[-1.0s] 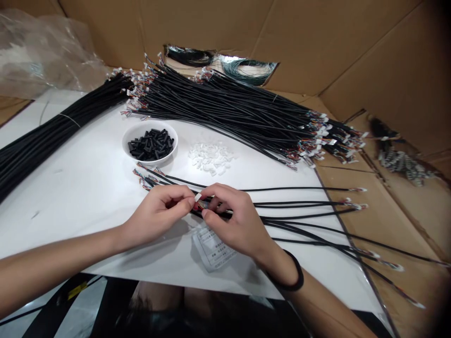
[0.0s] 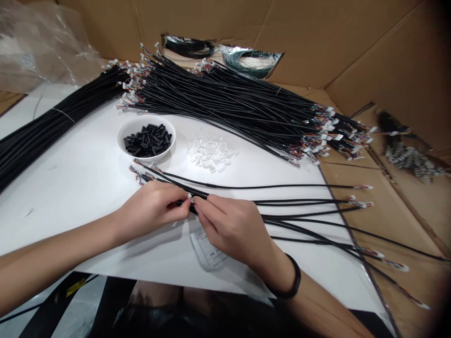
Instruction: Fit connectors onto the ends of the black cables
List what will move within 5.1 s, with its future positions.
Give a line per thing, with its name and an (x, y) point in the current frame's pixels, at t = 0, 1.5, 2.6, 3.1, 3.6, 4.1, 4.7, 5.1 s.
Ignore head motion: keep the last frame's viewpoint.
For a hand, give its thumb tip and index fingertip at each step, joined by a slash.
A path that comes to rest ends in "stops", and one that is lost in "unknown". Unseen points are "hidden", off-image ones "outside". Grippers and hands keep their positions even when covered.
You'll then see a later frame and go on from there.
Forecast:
black cable with coloured wire ends: (310, 221) (309, 224) (306, 224) (303, 223) stops
small white connector: (190, 196) (195, 208) (196, 209) (195, 208) (195, 212) (194, 211) stops
left hand: (188, 197)/(177, 212) (191, 213)/(177, 224) (194, 212)/(183, 226) (195, 213)/(176, 226) (193, 216)/(173, 224) (193, 216)/(177, 226) (193, 210)/(180, 226) (198, 206)/(184, 226)
right hand: (200, 207)/(197, 208) (199, 212)/(205, 228) (201, 213)/(203, 231) (200, 214)/(204, 231) (199, 214)/(206, 234) (197, 216)/(204, 233) (201, 215)/(197, 228) (201, 215)/(200, 229)

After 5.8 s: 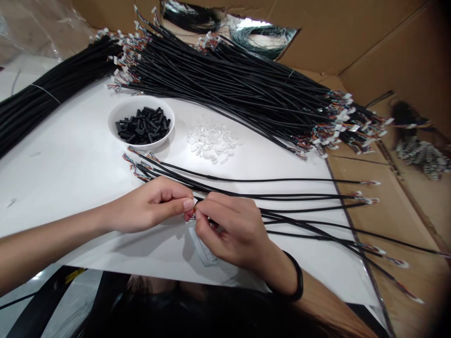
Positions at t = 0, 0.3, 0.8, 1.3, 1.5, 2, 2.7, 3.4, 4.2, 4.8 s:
small white connector: (195, 201) (197, 201) (195, 197) (195, 199) (189, 195) (193, 207) (194, 211) (195, 215) (193, 207) (194, 203)
left hand: (201, 204)/(179, 222) (199, 201)/(179, 222) (197, 198)/(183, 220) (201, 206)/(182, 225) (195, 194)/(187, 217) (197, 204)/(180, 229) (199, 204)/(180, 233) (198, 209)/(181, 234) (199, 201)/(183, 229) (205, 203)/(188, 227)
right hand: (200, 211)/(195, 223) (203, 209)/(199, 223) (195, 204)/(198, 210) (190, 210)/(194, 219) (194, 209)/(202, 217) (191, 214)/(198, 221) (191, 219)/(201, 225) (190, 219)/(199, 226) (195, 213)/(197, 217) (202, 205)/(199, 214)

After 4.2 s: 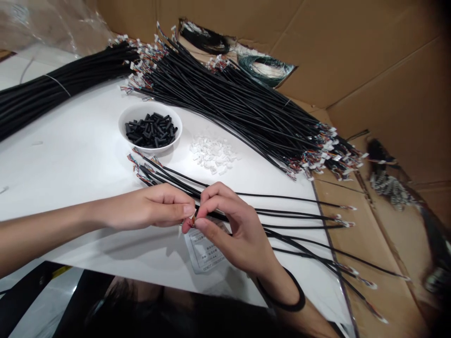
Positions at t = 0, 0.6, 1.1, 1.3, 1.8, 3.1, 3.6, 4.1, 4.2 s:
black cable with coloured wire ends: (299, 238) (298, 236) (300, 239) (304, 243) (289, 233) (278, 228) (277, 226) stops
left hand: (201, 208)/(182, 234) (206, 211)/(187, 232) (202, 206)/(187, 216) (201, 206)/(185, 215) (200, 205)/(180, 218) (196, 205)/(184, 216) (199, 208)/(189, 223) stops
right hand: (195, 218)/(197, 223) (202, 212)/(198, 220) (200, 209)/(196, 215) (201, 211)/(197, 215) (209, 217)/(198, 217) (208, 214)/(199, 216) (209, 215)/(203, 214) (209, 216)/(200, 220) (211, 216)/(200, 219)

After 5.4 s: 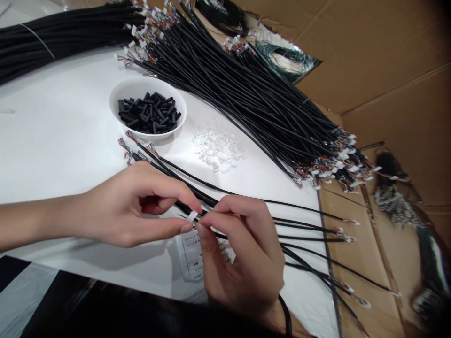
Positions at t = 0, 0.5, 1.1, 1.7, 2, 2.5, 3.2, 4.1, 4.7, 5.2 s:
black cable with coloured wire ends: (296, 247) (294, 243) (293, 242) (294, 243) (298, 246) (331, 272) (325, 279) (354, 281) (348, 274) (353, 278)
small white connector: (192, 217) (193, 219) (194, 224) (193, 223) (191, 222) (191, 220) (191, 214) (195, 198) stops
left hand: (185, 221)/(202, 215) (191, 224)/(204, 218) (186, 229)/(204, 222) (187, 229)/(205, 224) (191, 227)/(204, 221) (192, 226)/(203, 220) (189, 220)/(197, 214) (190, 202)/(203, 198) (182, 205)/(184, 203) (183, 209)/(190, 216)
right hand: (212, 222)/(203, 223) (212, 218)/(198, 224) (209, 221)/(198, 224) (209, 219)/(200, 224) (208, 221)/(198, 224) (211, 219)/(199, 222) (206, 214)/(196, 217) (203, 217)/(197, 207) stops

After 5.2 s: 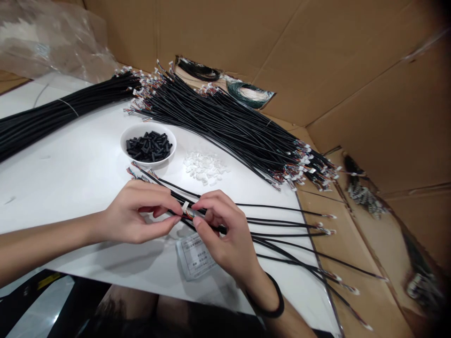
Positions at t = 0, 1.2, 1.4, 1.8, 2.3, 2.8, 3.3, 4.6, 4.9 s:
small white connector: (185, 207) (186, 203) (180, 212) (182, 213) (183, 212) (183, 214) (182, 214) (182, 217) (180, 221)
left hand: (178, 214)/(183, 217) (181, 204)/(180, 207) (183, 203)/(180, 206) (185, 211)/(181, 216) (186, 210)/(184, 209) (185, 210)/(182, 216) (185, 213)/(183, 217) (183, 219)/(179, 222) (182, 220)/(179, 226)
right hand: (196, 219)/(190, 212) (193, 220)/(189, 211) (194, 221)/(184, 218) (187, 220)/(187, 228) (188, 217)/(186, 222) (190, 217)/(189, 209) (185, 220)/(183, 220) (188, 215)/(186, 218) (180, 222)/(185, 225)

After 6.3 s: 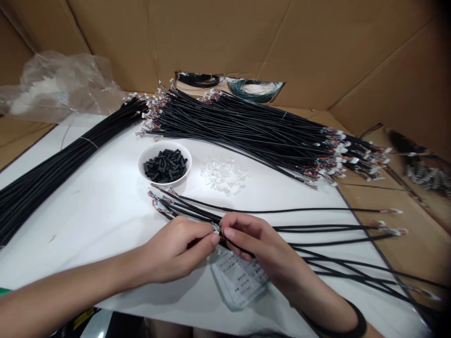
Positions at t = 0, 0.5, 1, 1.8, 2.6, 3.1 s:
left hand: (220, 237)/(199, 255) (216, 242)/(213, 266) (217, 231)/(206, 264) (218, 226)/(211, 255) (219, 228)/(213, 256) (220, 231)/(211, 256)
right hand: (220, 227)/(224, 238) (218, 231)/(224, 241) (216, 235)/(223, 241) (223, 229)/(227, 239) stops

